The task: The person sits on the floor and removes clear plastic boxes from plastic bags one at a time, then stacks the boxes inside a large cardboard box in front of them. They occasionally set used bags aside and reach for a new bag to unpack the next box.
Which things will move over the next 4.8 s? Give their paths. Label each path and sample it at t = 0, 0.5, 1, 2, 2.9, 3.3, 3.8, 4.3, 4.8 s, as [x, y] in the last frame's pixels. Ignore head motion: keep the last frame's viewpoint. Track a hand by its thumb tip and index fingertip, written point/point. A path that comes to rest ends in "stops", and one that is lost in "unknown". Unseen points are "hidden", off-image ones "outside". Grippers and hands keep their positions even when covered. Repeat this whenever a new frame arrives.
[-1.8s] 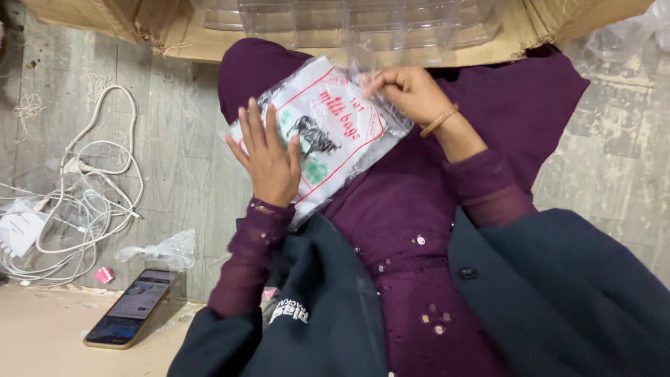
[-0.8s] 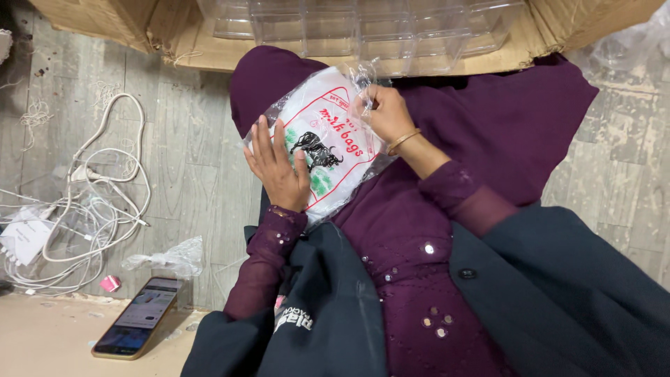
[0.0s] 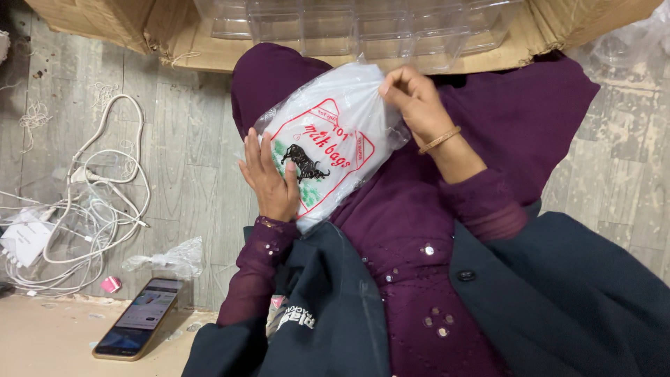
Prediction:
printed milk bags packet: [319, 152] [304, 168] [277, 162] stops
stack of white plastic bags: [356, 94] [341, 124] [354, 109] [394, 138] [398, 151] [394, 155] [395, 155] [390, 172] [407, 160]
clear plastic bag: hidden hidden hidden hidden [415, 111] [419, 111] [441, 117] [442, 125] [567, 100]
clear plastic box: hidden hidden hidden hidden [428, 55] [428, 55] [434, 58] [429, 99] [579, 93]
left hand: [292, 162]/[265, 134] [280, 181]/[258, 151] [333, 145]/[327, 71] [386, 92]/[394, 84] [400, 74]/[397, 77] [385, 64]/[388, 79] [404, 70]/[408, 47] [402, 84]/[403, 81] [427, 97]/[423, 75]
right hand: [379, 91]/[383, 88] [370, 111]/[367, 102] [380, 103]/[373, 90] [420, 95]/[411, 91] [443, 86]/[437, 83] [477, 81]/[465, 97] [473, 75]/[468, 50] [462, 79]/[455, 83] [634, 107]/[612, 95]

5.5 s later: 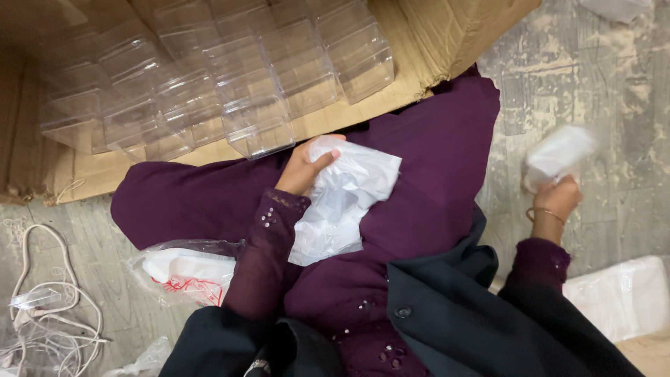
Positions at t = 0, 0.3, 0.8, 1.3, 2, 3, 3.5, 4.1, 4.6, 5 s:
stack of white plastic bags: [340, 199] [342, 198] [343, 196] [341, 202] [302, 213] [317, 218] [345, 192] [343, 190] [340, 195] [338, 176]
clear plastic bag: [558, 155] [502, 179] hidden hidden hidden hidden hidden hidden hidden hidden
clear plastic box: [561, 151] [502, 175] hidden hidden hidden hidden hidden hidden hidden hidden
clear plastic bag: hidden hidden hidden [351, 164] [294, 161] [358, 217] [513, 136] hidden hidden hidden
clear plastic box: [261, 134] [261, 134] [261, 134] [261, 134] [261, 134] [353, 231] [511, 139] hidden hidden hidden
clear plastic bag: hidden hidden hidden hidden hidden hidden hidden hidden [350, 152] [381, 124]
left hand: [337, 155]/[342, 141] [338, 154]/[344, 140] [341, 142]/[352, 135] [337, 137]/[329, 140] [250, 133]/[243, 133] [343, 126]/[346, 126] [339, 133]/[344, 110] [338, 126]/[344, 120] [331, 120]/[338, 130] [338, 79]/[331, 76]
right hand: [552, 170]/[555, 170] [526, 176]/[526, 173] [539, 32]/[543, 30] [361, 140]/[360, 136] [314, 111]/[303, 106] [362, 165]/[357, 176] [544, 105]/[537, 116] [365, 126]/[366, 110] [364, 118]/[361, 124] [406, 54]/[401, 51]

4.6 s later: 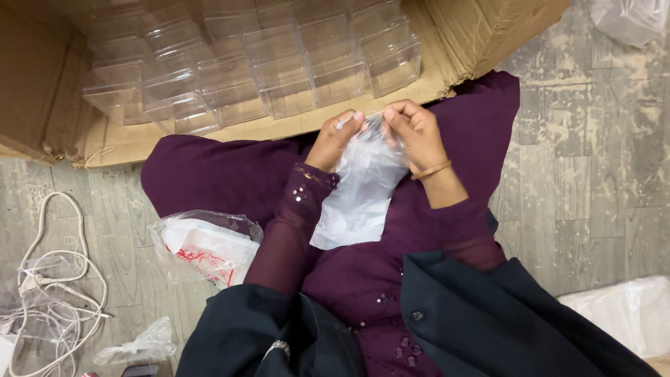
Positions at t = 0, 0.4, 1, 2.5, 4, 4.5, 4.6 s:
stack of white plastic bags: [358, 188] [356, 171] [349, 186] [355, 190] [340, 169] [351, 194] [353, 194]
clear plastic bag: [372, 147] [403, 123] [380, 154] [517, 160] hidden hidden hidden
clear plastic box: hidden hidden [342, 76] [517, 160] hidden hidden hidden
clear plastic bag: hidden hidden hidden [414, 174] [367, 109] [359, 147] [355, 150]
left hand: [356, 115]/[361, 126] [365, 78]/[358, 75] [342, 107]/[345, 83] [369, 119]/[377, 108] [318, 87]/[311, 76] [318, 110]/[328, 110] [317, 113]/[325, 114]
right hand: [388, 115]/[385, 121] [433, 57]/[428, 54] [407, 101]/[407, 74] [559, 128]/[544, 134] [376, 60]/[367, 47] [386, 107]/[381, 98] [379, 109]/[375, 106]

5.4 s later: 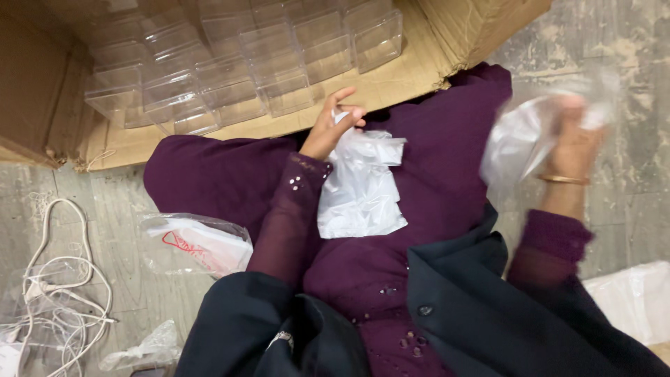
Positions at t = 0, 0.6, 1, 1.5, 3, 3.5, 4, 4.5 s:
stack of white plastic bags: [359, 186] [360, 179] [360, 180] [361, 176] [339, 173] [357, 193] [341, 173] [337, 162]
clear plastic bag: [529, 136] [581, 16] hidden hidden hidden hidden hidden hidden
clear plastic box: [520, 141] [581, 16] hidden hidden hidden hidden hidden hidden
clear plastic bag: hidden hidden hidden [364, 137] [333, 132] [346, 151] [574, 95] [545, 23]
clear plastic box: hidden hidden hidden hidden [327, 114] [348, 146] [569, 98] [545, 23]
left hand: [358, 114]/[354, 90] [343, 104]/[359, 112] [355, 113]/[361, 111] [356, 110]/[353, 108] [292, 107]/[294, 94] [324, 108]/[328, 107] [314, 107]/[317, 102] [293, 83]/[311, 80]
right hand: [576, 101]/[563, 107] [584, 55]/[580, 44] [368, 122]/[371, 114] [374, 115]/[375, 106] [359, 93]/[349, 79] [366, 103]/[349, 116] [629, 86]/[602, 82] [574, 20]/[599, 12]

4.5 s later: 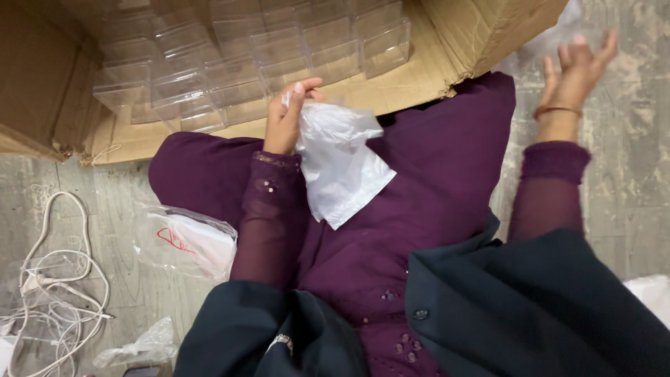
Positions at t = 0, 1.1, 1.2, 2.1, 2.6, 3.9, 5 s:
stack of white plastic bags: [340, 165] [350, 174] [352, 174] [369, 149] [358, 176] [149, 223] [169, 154]
clear plastic bag: hidden [349, 135] [352, 132] [400, 96] [385, 131] [527, 137] hidden
clear plastic box: hidden hidden hidden [389, 41] [378, 105] [527, 137] hidden
left hand: [300, 86]/[318, 84] [333, 103]/[336, 107] [333, 105]/[338, 114] [358, 65]/[361, 30] [348, 87]/[356, 84] [90, 157]/[91, 142] [227, 110]/[231, 98]
right hand: [578, 34]/[603, 28] [353, 112]/[353, 111] [359, 105]/[359, 108] [427, 54]/[417, 20] [409, 80]/[404, 74] [556, 121]/[550, 127] [328, 115]/[337, 78]

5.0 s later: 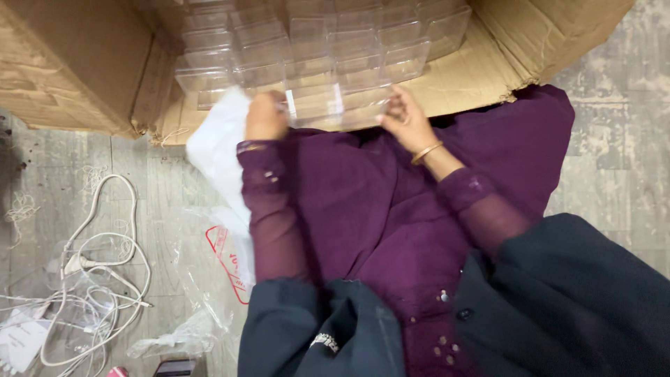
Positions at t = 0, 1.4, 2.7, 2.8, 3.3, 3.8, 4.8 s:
stack of white plastic bags: [220, 147] [267, 150] [270, 148] [269, 146] [286, 137] [294, 140] [292, 129]
clear plastic bag: hidden [356, 119] [374, 130] [383, 126] [401, 134] [399, 147] [606, 74]
clear plastic box: hidden hidden hidden hidden [396, 89] [396, 130] [606, 74]
left hand: [279, 108]/[283, 97] [360, 98]/[361, 102] [341, 83]/[349, 101] [349, 86]/[349, 103] [366, 87]/[369, 74] [373, 101]/[375, 100] [367, 116]/[368, 103]
right hand: [377, 118]/[388, 84] [377, 101]/[379, 100] [419, 108]/[411, 125] [443, 97]/[435, 103] [433, 87]/[420, 65] [421, 103]/[415, 104] [629, 82]/[631, 82]

